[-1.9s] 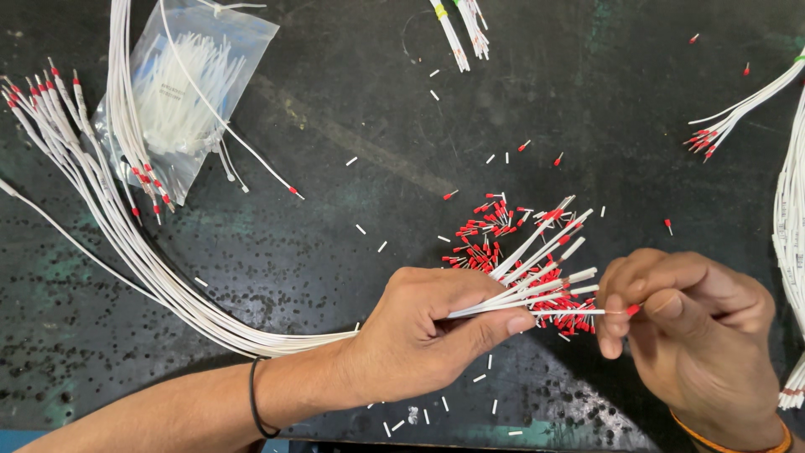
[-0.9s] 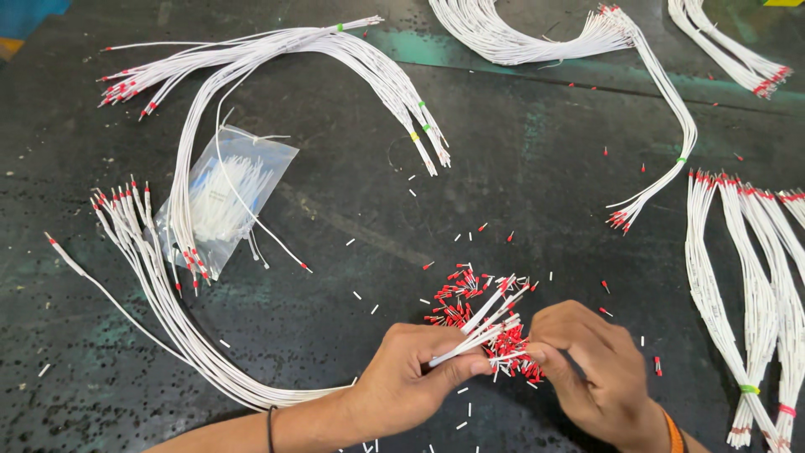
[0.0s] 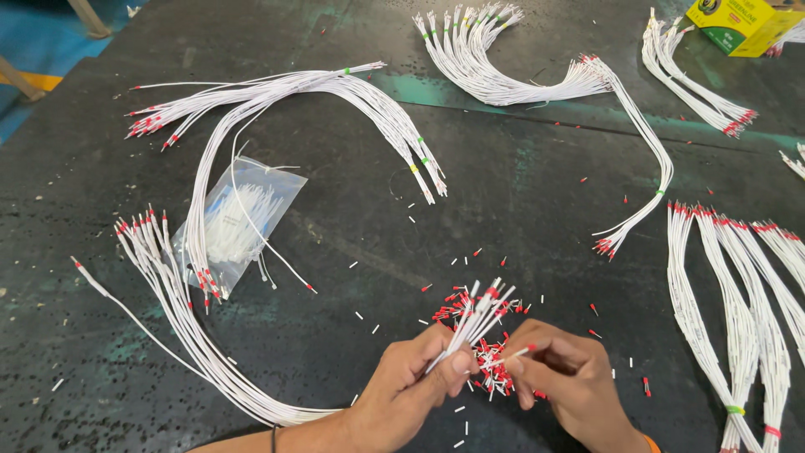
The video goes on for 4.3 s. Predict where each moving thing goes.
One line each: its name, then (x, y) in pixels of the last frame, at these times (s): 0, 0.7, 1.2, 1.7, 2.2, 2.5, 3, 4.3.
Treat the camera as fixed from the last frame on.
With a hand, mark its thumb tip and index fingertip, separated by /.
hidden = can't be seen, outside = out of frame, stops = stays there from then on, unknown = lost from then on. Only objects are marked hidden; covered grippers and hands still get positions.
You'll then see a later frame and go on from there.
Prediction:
left hand: (460, 358)/(464, 376) (488, 388)/(489, 390) (479, 371)/(481, 381) (479, 388)/(482, 389) (461, 359)/(467, 364) (462, 360)/(467, 366) (458, 360)/(460, 369) (476, 369)/(481, 369)
right hand: (515, 363)/(508, 365) (531, 386)/(526, 364) (535, 373)/(525, 363) (581, 352)/(571, 357) (494, 407)/(495, 332) (489, 385)/(488, 358) (491, 357)/(495, 353) (568, 356)/(556, 336)

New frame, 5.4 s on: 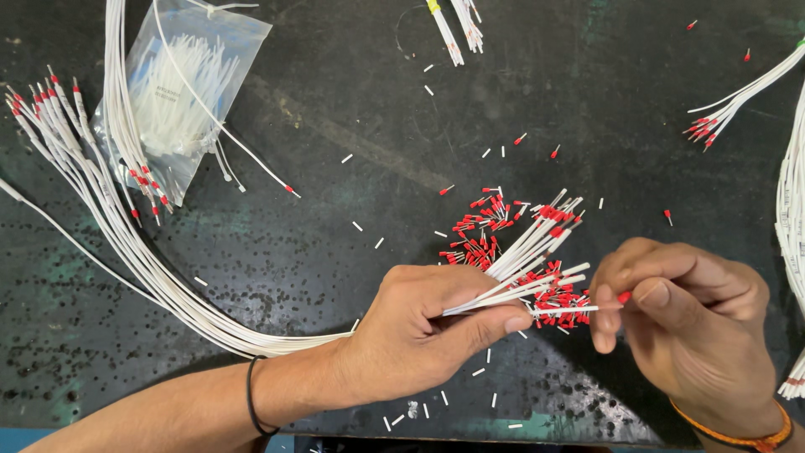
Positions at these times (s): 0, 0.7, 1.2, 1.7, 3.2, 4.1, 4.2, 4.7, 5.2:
red wire ferrule: (624, 297) (625, 312) (617, 299) (620, 305) (610, 297) (596, 311) (605, 308) (623, 322) hidden
left hand: (519, 322)/(517, 315) (517, 318)/(517, 312) (515, 309)/(518, 305) (515, 311)/(514, 295) (517, 307)/(524, 301) (524, 310)/(524, 304) (517, 314)/(526, 305) (516, 316)/(531, 313) (537, 357)/(531, 355)
right hand: (655, 288)/(619, 283) (656, 306)/(622, 302) (636, 304)/(633, 288) (643, 313)/(627, 299) (632, 299)/(630, 294) (592, 301)/(607, 293) (602, 309)/(612, 292) (596, 325)/(591, 310) (586, 299)/(587, 299)

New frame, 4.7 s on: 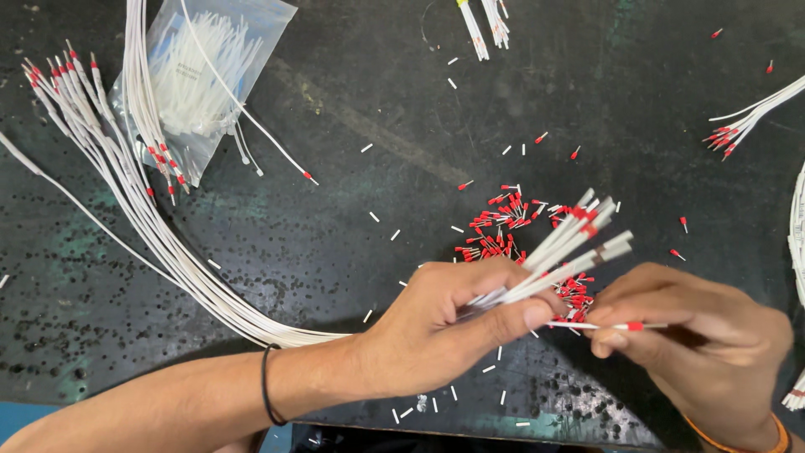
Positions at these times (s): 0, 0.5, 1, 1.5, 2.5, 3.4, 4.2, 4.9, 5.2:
left hand: (533, 314)/(547, 312) (553, 356)/(544, 355) (550, 336)/(555, 323) (546, 317)/(553, 312) (507, 284)/(515, 284) (518, 280)/(522, 288) (531, 289)/(529, 295) (538, 320)/(530, 315) (539, 320)/(538, 314)
right hand: (608, 328)/(604, 312) (598, 302)/(599, 301) (607, 320)/(602, 302) (663, 280)/(649, 272) (497, 325)/(501, 265) (553, 275)/(552, 259) (617, 282)/(605, 265) (684, 287)/(646, 289) (684, 301)/(645, 302)

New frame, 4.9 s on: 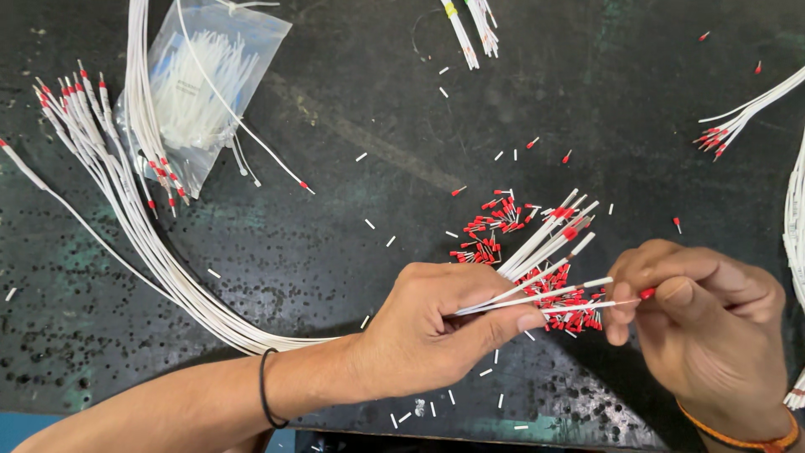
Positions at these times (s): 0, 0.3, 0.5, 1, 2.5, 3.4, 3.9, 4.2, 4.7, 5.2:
red wire ferrule: (646, 293) (644, 305) (646, 307) (619, 301) (590, 285) hidden hidden hidden hidden hidden
left hand: (531, 323)/(524, 318) (532, 323)/(531, 316) (531, 322)/(528, 316) (527, 315)/(524, 315) (509, 315)/(521, 324) (534, 341)/(533, 334) (511, 313)/(522, 319) (515, 325)/(518, 327) (502, 292)/(504, 300) (509, 293)/(517, 295)
right hand: (677, 287)/(640, 290) (676, 301)/(639, 303) (680, 306)/(640, 305) (636, 305)/(637, 292) (567, 303)/(557, 299) (576, 320)/(571, 304) (592, 299)/(582, 298) (602, 304)/(593, 297) (596, 269)/(590, 229) (507, 303)/(514, 283)

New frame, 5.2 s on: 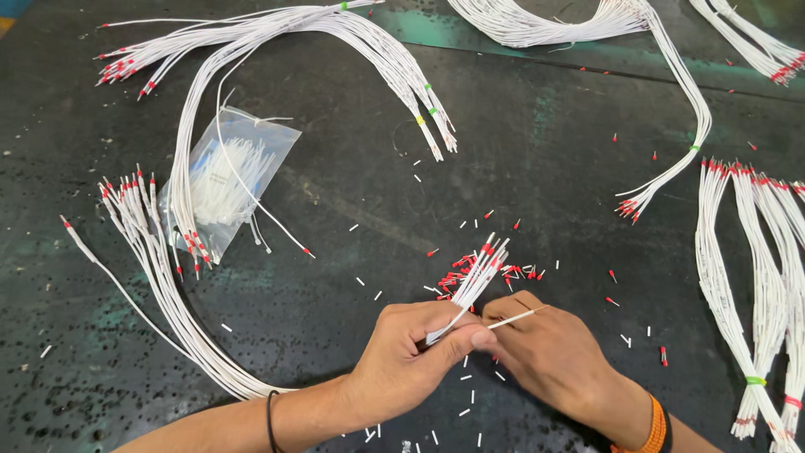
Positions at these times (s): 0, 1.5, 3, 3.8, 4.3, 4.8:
red wire ferrule: hidden (580, 315) (569, 358) (558, 353) (569, 350) (562, 337)
left hand: (478, 335)/(486, 338) (489, 350)/(492, 351) (494, 360)/(491, 363) (498, 364)/(490, 363) (486, 351)/(505, 350) (502, 395)/(516, 398)
right hand: (484, 353)/(488, 333) (597, 336)/(585, 313) (581, 361)/(580, 349) (552, 351)/(556, 339) (542, 365)/(538, 350) (546, 352)/(544, 344)

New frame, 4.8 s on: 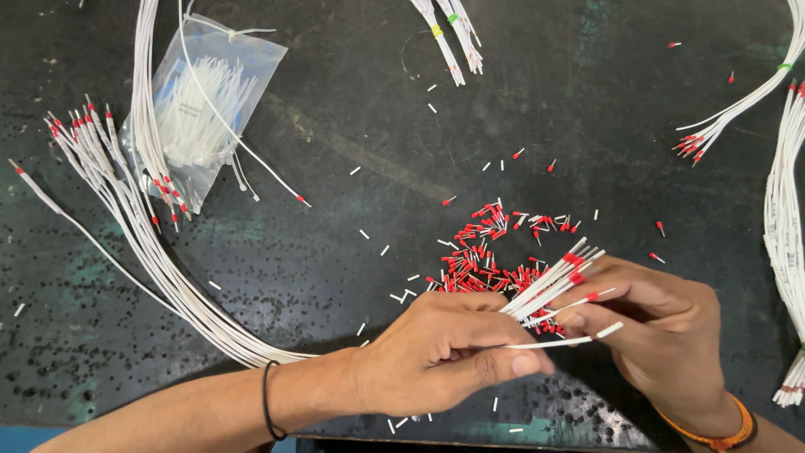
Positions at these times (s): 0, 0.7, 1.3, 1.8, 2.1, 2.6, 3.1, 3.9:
left hand: (525, 367)/(540, 367) (524, 345)/(531, 334) (524, 347)/(530, 346) (535, 365)/(542, 360) (537, 354)/(547, 364) (521, 322)/(530, 319) (498, 315)/(516, 315) (492, 306)/(503, 312)
right hand: (573, 313)/(572, 304) (587, 330)/(586, 310) (607, 319)/(612, 309) (625, 327)/(633, 327) (648, 326)/(660, 316) (702, 236)/(707, 220) (501, 318)/(512, 252) (520, 300)/(515, 279)

